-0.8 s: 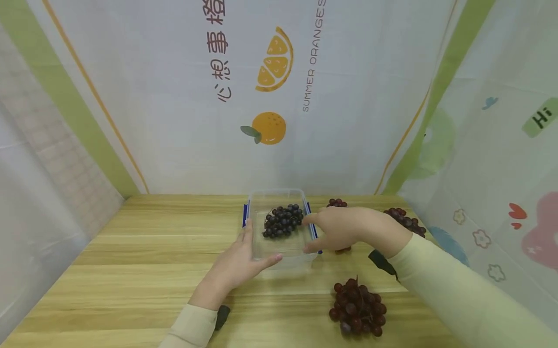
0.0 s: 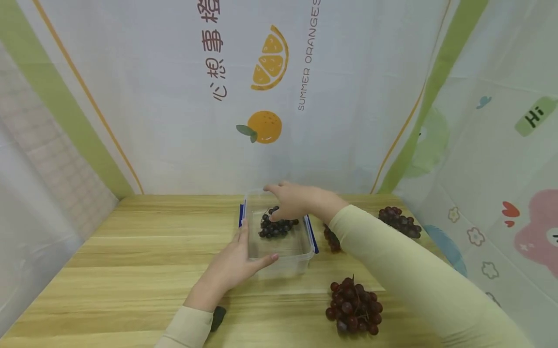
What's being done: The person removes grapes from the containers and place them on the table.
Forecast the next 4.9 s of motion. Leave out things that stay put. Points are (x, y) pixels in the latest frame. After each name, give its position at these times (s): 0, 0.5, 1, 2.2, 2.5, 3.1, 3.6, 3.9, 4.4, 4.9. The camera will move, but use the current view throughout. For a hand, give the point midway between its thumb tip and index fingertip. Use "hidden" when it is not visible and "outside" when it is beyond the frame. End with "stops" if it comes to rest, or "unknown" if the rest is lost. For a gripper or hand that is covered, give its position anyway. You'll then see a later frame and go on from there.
bunch of black grapes: (278, 223) (278, 223) (275, 224) (276, 236) (277, 237) (270, 229) (275, 217) (278, 215) (279, 204) (301, 199)
right hand: (261, 205) (260, 215) (266, 223) (271, 244) (272, 245) (264, 230) (266, 218) (267, 215) (269, 203) (292, 195)

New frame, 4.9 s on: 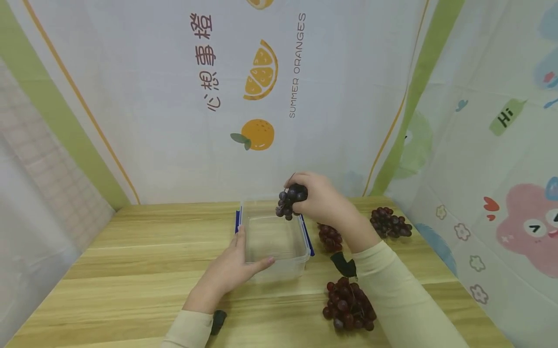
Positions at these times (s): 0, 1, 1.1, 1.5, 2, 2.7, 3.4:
bunch of black grapes: (292, 200) (359, 206) (365, 206) (394, 219) (413, 235) (427, 265) (438, 288)
right hand: (285, 198) (351, 204) (357, 204) (384, 215) (405, 230) (420, 254) (432, 278)

